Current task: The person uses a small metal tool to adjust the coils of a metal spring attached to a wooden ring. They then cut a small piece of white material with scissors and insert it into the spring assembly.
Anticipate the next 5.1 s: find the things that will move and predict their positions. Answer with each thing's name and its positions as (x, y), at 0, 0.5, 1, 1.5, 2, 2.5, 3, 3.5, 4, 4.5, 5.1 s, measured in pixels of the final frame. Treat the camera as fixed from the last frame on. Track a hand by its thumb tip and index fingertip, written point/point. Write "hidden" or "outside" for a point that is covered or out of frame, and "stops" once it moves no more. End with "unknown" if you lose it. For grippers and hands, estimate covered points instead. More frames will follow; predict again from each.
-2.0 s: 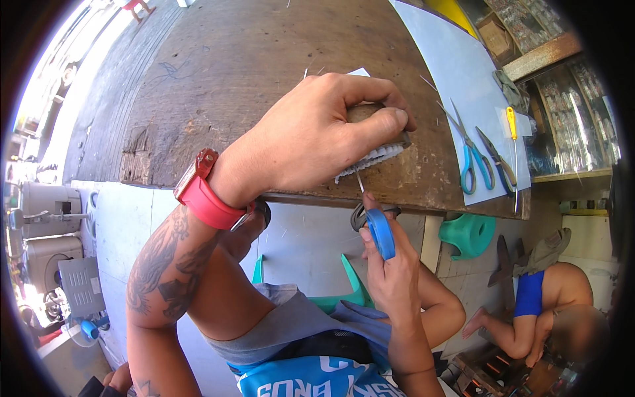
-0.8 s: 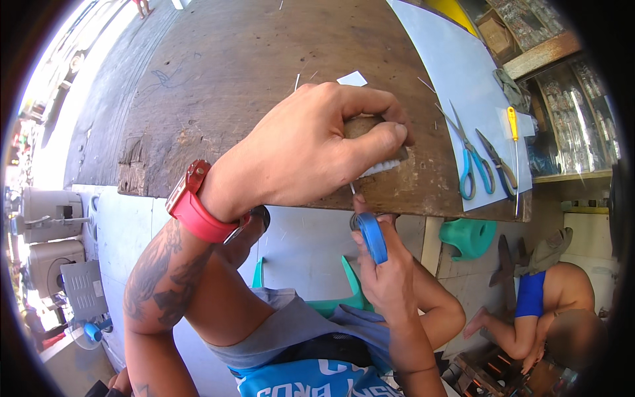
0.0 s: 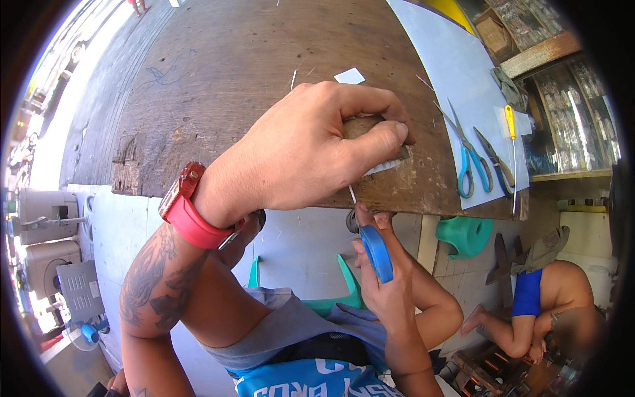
metal stator ring with white slot liners: (373, 141) (373, 138) (380, 137) (380, 135) (378, 137) (381, 136) (387, 137) (380, 140) (390, 129) (392, 130) (406, 140)
dark blue-handled scissors: (370, 241) (369, 231) (383, 237) (377, 233) (371, 231) (380, 222) (381, 221) (366, 213) (398, 253) (374, 239) (392, 251)
left hand: (396, 133)/(382, 135) (397, 133)/(384, 136) (399, 134)/(392, 133) (402, 134)/(396, 130) (399, 134)/(393, 135) (405, 136)/(396, 135) (413, 146)/(396, 135) (404, 142)/(383, 129) (416, 138)/(396, 124) (419, 138)/(397, 126) (443, 156)/(414, 115)
right hand: (363, 248)/(363, 206) (362, 243)/(358, 198) (377, 251)/(373, 208) (369, 244)/(367, 201) (361, 242)/(366, 197) (365, 240)/(365, 195) (367, 243)/(366, 199) (356, 232)/(363, 191) (379, 261)/(383, 230) (364, 245)/(372, 205) (372, 253)/(374, 229)

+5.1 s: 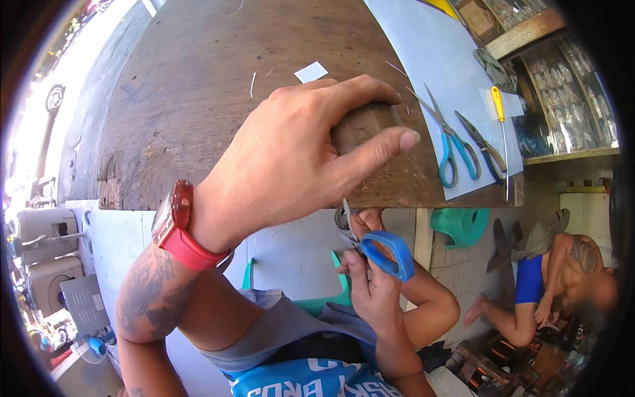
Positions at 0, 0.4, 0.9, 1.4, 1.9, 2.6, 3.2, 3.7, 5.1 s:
metal stator ring with white slot liners: (363, 131) (359, 128) (362, 127) (366, 128) (373, 131) (375, 136) (384, 133) (387, 128) (348, 145)
dark blue-handled scissors: (369, 248) (365, 216) (361, 205) (370, 208) (363, 194) (369, 189) (369, 205) (371, 193) (363, 252)
left hand: (403, 145)/(373, 103) (401, 146)/(375, 105) (404, 135)/(377, 109) (402, 127)/(378, 108) (383, 87)/(376, 103) (394, 97)/(378, 103) (407, 100)/(385, 98) (411, 104)/(387, 96) (378, 102)/(363, 90)
right hand: (348, 252)/(349, 227) (339, 233)/(336, 219) (338, 226)/(336, 217) (341, 231)/(340, 227) (341, 219)/(343, 211) (340, 222)/(338, 200) (348, 225)/(352, 204) (349, 219)/(349, 195) (345, 266)/(342, 263)

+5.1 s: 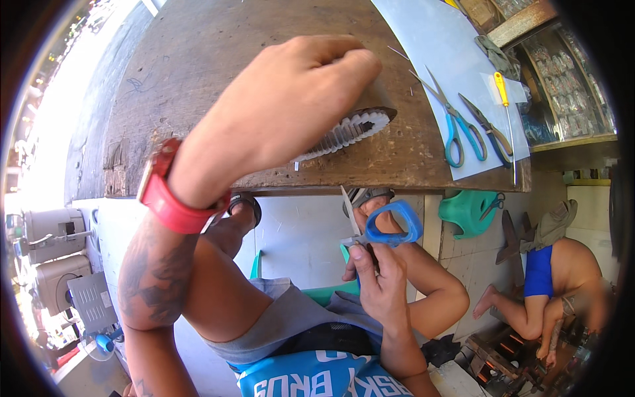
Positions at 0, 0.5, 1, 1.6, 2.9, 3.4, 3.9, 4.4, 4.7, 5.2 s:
metal stator ring with white slot liners: (352, 119) (355, 115) (358, 112) (354, 109) (388, 108) (387, 107) (367, 115) (357, 125) (357, 121) (361, 117)
dark blue-handled scissors: (371, 233) (358, 182) (381, 210) (410, 242) (403, 248) (401, 249) (388, 249) (363, 196) (358, 189) (355, 188)
left hand: (379, 74)/(365, 68) (366, 77)/(367, 77) (376, 73)/(369, 71) (347, 140)/(349, 62) (380, 126)/(392, 65) (360, 143)/(381, 67) (396, 119)/(381, 75) (375, 91)/(367, 87) (374, 90)/(368, 88) (369, 83)/(361, 86)
right hand: (353, 248)/(350, 246) (337, 203)/(336, 192) (364, 227)/(358, 197) (398, 253)/(389, 243) (388, 265)/(390, 238) (384, 265)/(388, 236) (371, 262)/(366, 259) (345, 222)/(344, 201) (344, 215)/(343, 194) (340, 216)/(341, 193)

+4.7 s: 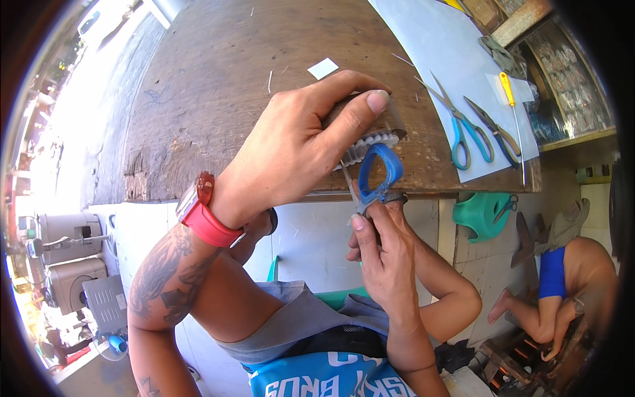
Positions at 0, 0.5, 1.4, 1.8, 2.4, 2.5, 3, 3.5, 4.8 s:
metal stator ring with white slot liners: (362, 129) (366, 125) (363, 132) (365, 131) (370, 132) (370, 130) (387, 126) (394, 126) (335, 103)
dark blue-handled scissors: (368, 194) (365, 192) (379, 211) (370, 194) (390, 236) (395, 234) (407, 225) (405, 228) (395, 244)
left hand: (375, 100)/(373, 97) (370, 93)/(365, 96) (365, 90)/(369, 98) (368, 92)/(367, 98) (369, 89)/(368, 95) (366, 87)/(369, 91) (418, 96)/(398, 96) (425, 98)/(399, 97) (317, 39)/(339, 58)
right hand: (354, 219)/(354, 199) (351, 219)/(352, 198) (363, 232)/(361, 214) (356, 221)/(356, 196) (373, 252)/(373, 228) (378, 250)/(378, 224) (388, 241)/(386, 218) (385, 243)/(382, 224) (378, 259)/(375, 253)

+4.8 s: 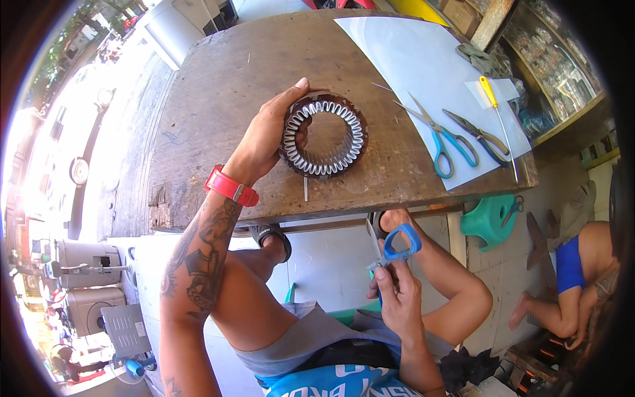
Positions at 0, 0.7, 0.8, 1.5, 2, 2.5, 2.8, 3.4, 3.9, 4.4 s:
metal stator ring with white slot liners: (323, 136) (316, 137) (316, 136) (312, 136) (320, 141) (233, 121) (208, 133) (230, 120) (251, 128) (252, 131)
dark blue-handled scissors: (389, 254) (380, 257) (380, 257) (366, 264) (372, 270) (423, 129) (428, 112) stops
small white paper square: (308, 108) (308, 108) (308, 108) (308, 108) (308, 108) (308, 108) (293, 108) (187, 140) stops
left hand: (300, 84)/(323, 95) (304, 134)/(301, 99) (305, 134)/(300, 98) (291, 122)/(298, 93) (313, 115)/(312, 99) (211, 90)/(217, 87) (187, 109)/(191, 105) (210, 95)/(211, 90) (241, 108)/(229, 100) (226, 122)/(214, 103)
right hand: (376, 270)/(374, 265) (366, 275)/(366, 269) (366, 275)/(366, 269) (354, 282)/(354, 270) (373, 274)/(374, 241) (425, 115)/(418, 93) (297, 127)/(304, 105) (253, 219)/(262, 188) (270, 253)/(260, 224) (426, 128)/(440, 119)

